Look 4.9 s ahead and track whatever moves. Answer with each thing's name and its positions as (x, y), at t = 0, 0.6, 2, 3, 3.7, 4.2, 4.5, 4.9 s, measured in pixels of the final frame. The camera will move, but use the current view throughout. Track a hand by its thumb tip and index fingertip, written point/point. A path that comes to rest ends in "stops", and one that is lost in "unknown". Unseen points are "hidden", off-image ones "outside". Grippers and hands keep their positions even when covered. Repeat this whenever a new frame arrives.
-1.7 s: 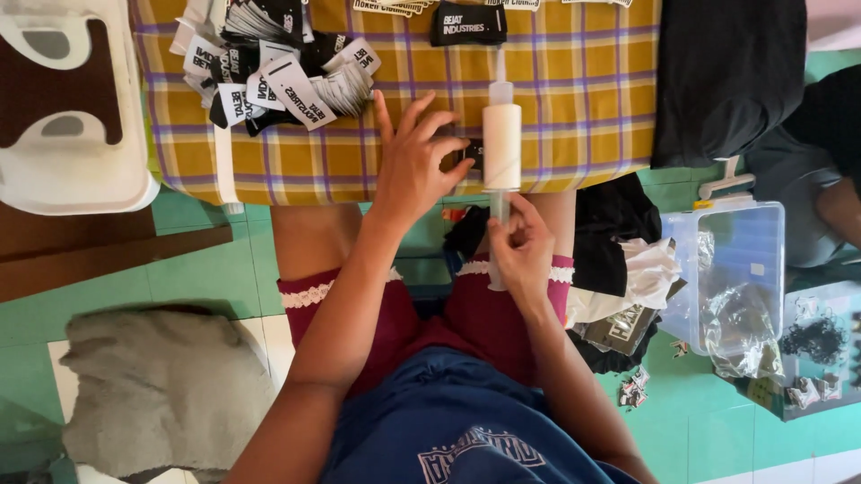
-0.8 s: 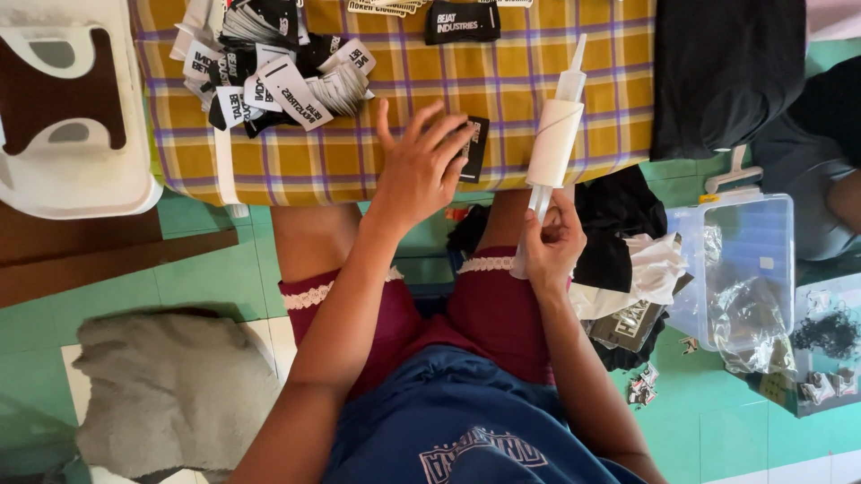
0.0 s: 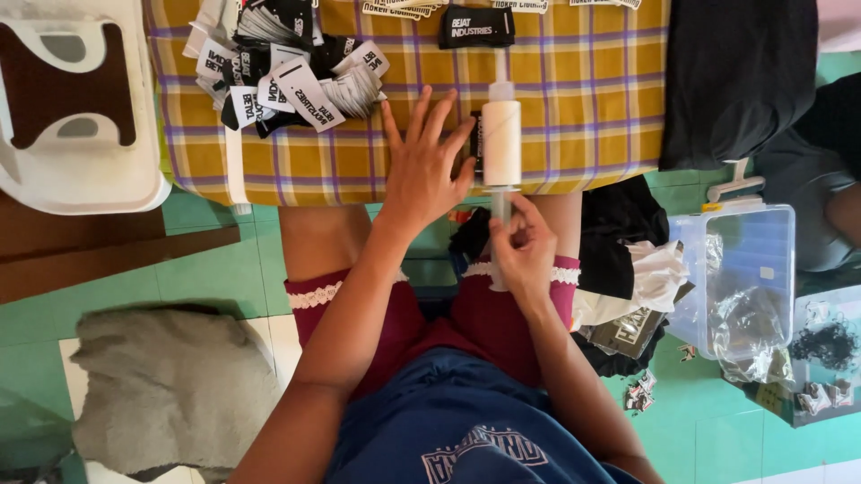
syringe roller with cardboard tube: (502, 145) (529, 143) (542, 152) (574, 157) (564, 147) stops
black printed label: (478, 144) (486, 143) (490, 141) (495, 139) (489, 115) (492, 22) (492, 25) hidden
left hand: (473, 157)/(474, 122) (476, 158)/(473, 119) (483, 156)/(481, 150) (483, 155)/(480, 149) (488, 130)/(482, 124) (491, 36)/(492, 13) (494, 60)/(485, 34) (482, 54)/(477, 28)
right hand: (496, 219)/(503, 194) (515, 218)/(524, 196) (525, 224)/(537, 202) (544, 224)/(564, 202) (539, 210)/(558, 192) stops

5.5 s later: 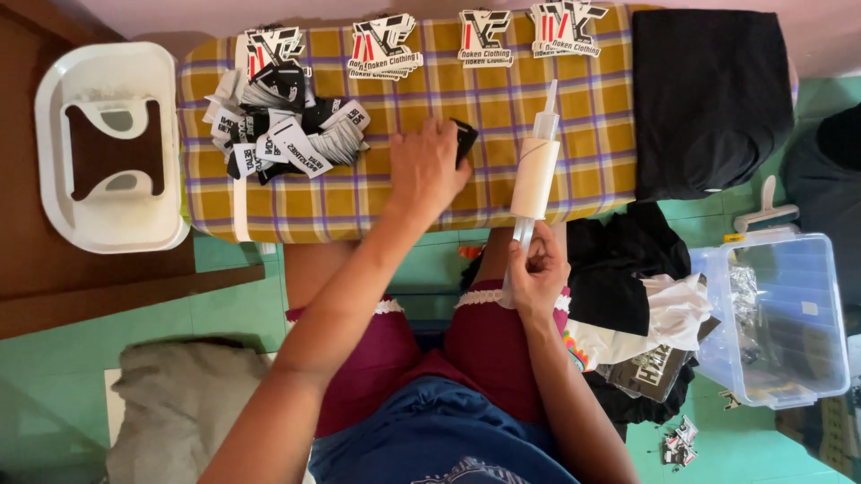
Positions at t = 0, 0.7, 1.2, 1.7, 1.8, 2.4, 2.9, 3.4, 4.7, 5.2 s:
syringe roller with cardboard tube: (534, 180) (531, 181) (533, 177) (534, 178) (536, 178) (533, 177) (535, 185) (453, 166) (488, 168) (475, 169)
stack of black printed labels: (461, 140) (453, 167) (457, 168) (457, 168) (462, 162) (452, 164) (445, 165) (435, 166) (444, 168) (444, 167)
left hand: (461, 166)/(449, 143) (449, 140)/(470, 128) (458, 153)/(469, 139) (454, 151)/(466, 139) (460, 141)/(458, 139) (433, 162)/(434, 150) (426, 164)/(427, 157) (424, 166)/(424, 159) (428, 170)/(426, 160) (433, 176)/(422, 175)
right hand: (516, 242)/(533, 222) (514, 242)/(531, 224) (515, 238)/(527, 220) (514, 240)/(528, 221) (516, 239)/(531, 221) (518, 239)/(531, 221) (512, 249)/(532, 230) (448, 233)/(460, 214) (467, 247)/(487, 219) (470, 237)/(482, 216)

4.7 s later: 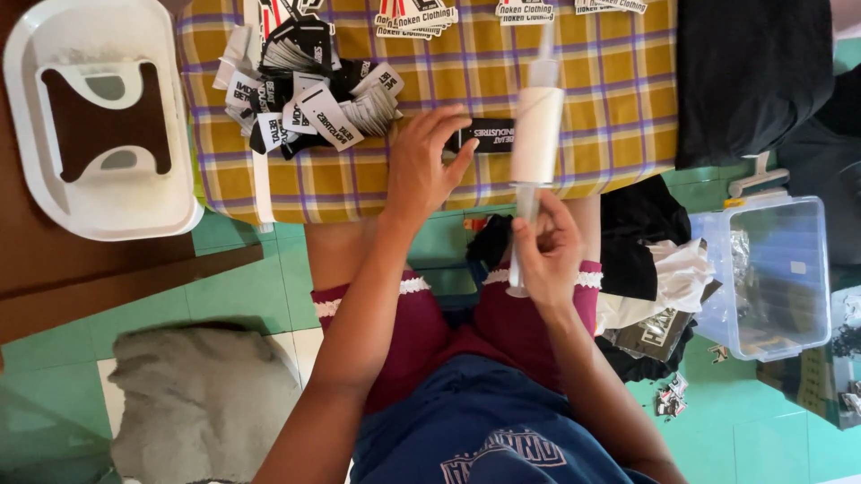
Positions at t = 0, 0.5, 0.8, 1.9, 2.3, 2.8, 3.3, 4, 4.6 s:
syringe roller with cardboard tube: (537, 137) (517, 138) (578, 137) (570, 89) stops
left hand: (475, 140)/(471, 129) (474, 146)/(464, 146) (490, 159)/(478, 135) (478, 168)/(474, 107) (470, 166)/(473, 107) (483, 172)/(473, 113) (472, 165)/(473, 133) (464, 160)/(477, 140) (470, 150)/(475, 133)
right hand: (517, 221)/(536, 191) (513, 211)/(524, 188) (558, 212)/(577, 187) (497, 159)/(496, 132) (494, 152)/(497, 139) (493, 158)/(495, 146) (492, 168)/(497, 158) (501, 156)/(511, 122) (498, 153)/(501, 127)

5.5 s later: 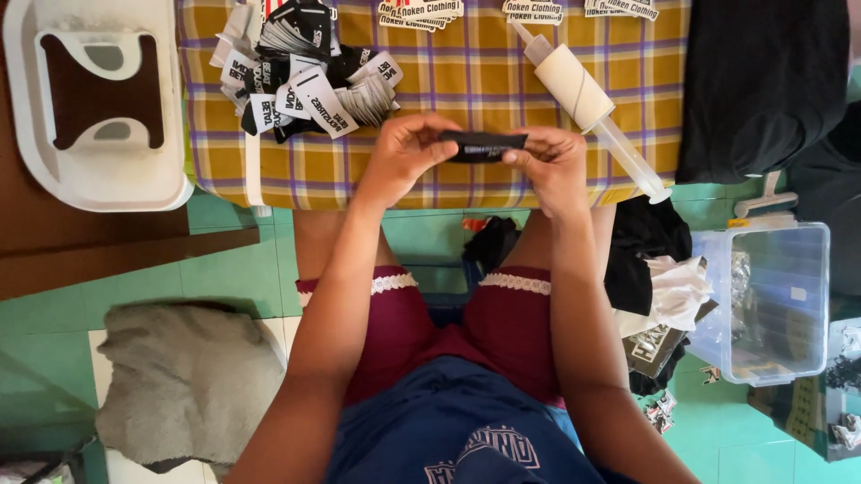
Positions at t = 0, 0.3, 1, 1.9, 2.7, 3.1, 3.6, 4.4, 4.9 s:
stack of black printed labels: (483, 147) (484, 107) (451, 121) (486, 145) (470, 124) (471, 130) (478, 143) (475, 140) (478, 125)
left hand: (461, 152)/(459, 130) (463, 118)/(470, 110) (464, 123)/(479, 119) (482, 177)/(488, 177) (459, 131)/(470, 103) (459, 135)/(469, 111) (463, 147)/(468, 137) (465, 147)/(467, 133) (468, 137)/(459, 128)
right hand: (498, 155)/(506, 132) (497, 132)/(515, 117) (455, 162)/(465, 148) (485, 180)/(498, 94) (487, 134)/(487, 108) (489, 133)/(487, 114) (490, 149)/(492, 131) (473, 142)/(482, 125) (484, 127)/(498, 117)

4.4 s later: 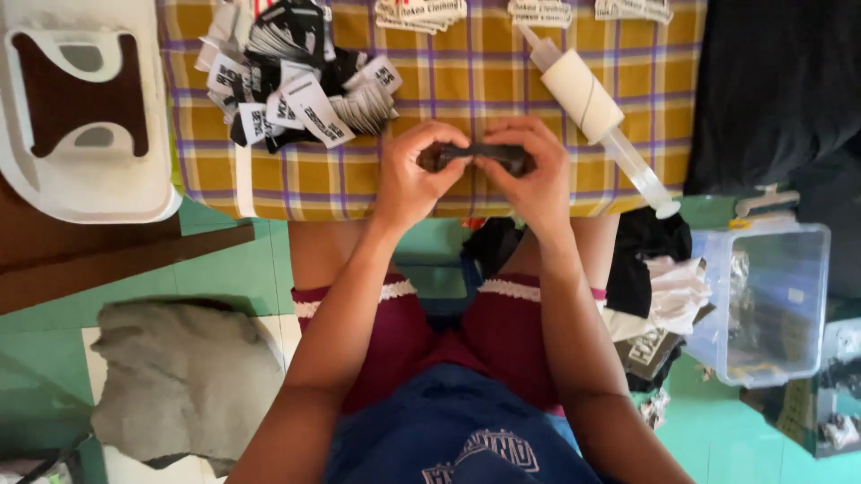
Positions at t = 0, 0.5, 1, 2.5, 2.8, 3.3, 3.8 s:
stack of black printed labels: (478, 153) (481, 136) (491, 165) (497, 154) (511, 132) (628, 51) (630, 49)
left hand: (467, 159)/(470, 146) (470, 149)/(461, 139) (484, 165)/(486, 170) (489, 162)/(474, 149) (457, 137)/(455, 144) (470, 148)/(470, 153) (476, 151)/(472, 157)
right hand: (475, 155)/(485, 138) (487, 138)/(502, 128) (481, 200)/(500, 167) (512, 177)/(509, 151) (518, 159)/(513, 128) (636, 69)/(632, 48) (657, 62)/(661, 39)

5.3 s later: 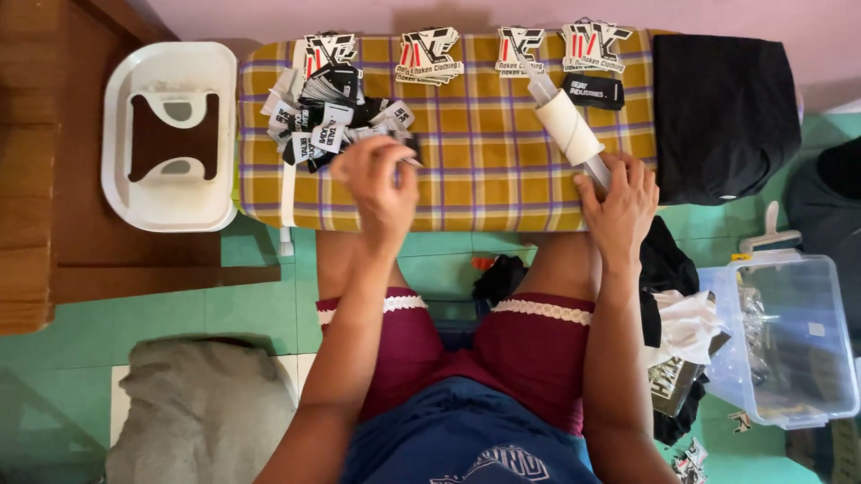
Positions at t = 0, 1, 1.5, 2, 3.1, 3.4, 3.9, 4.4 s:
syringe roller with cardboard tube: (570, 129) (531, 172) (514, 179) (505, 175) (511, 182) (512, 182) (486, 189) (492, 186)
black printed label: (410, 149) (487, 187) (480, 194) (480, 193) (482, 193) (482, 191) (468, 198) hidden
left hand: (403, 157)/(412, 159) (492, 217)/(476, 205) (488, 214)/(468, 208) (486, 212)/(468, 208) (488, 212)/(471, 205) (483, 201)/(469, 201) (452, 203)/(449, 191) (431, 202)/(440, 196)
right hand: (576, 177)/(602, 161) (535, 232)/(519, 237) (516, 239)/(502, 238) (525, 233)/(512, 233) (532, 244)/(524, 231) (529, 240)/(528, 230) (501, 246)/(507, 233) (510, 245)/(519, 222)

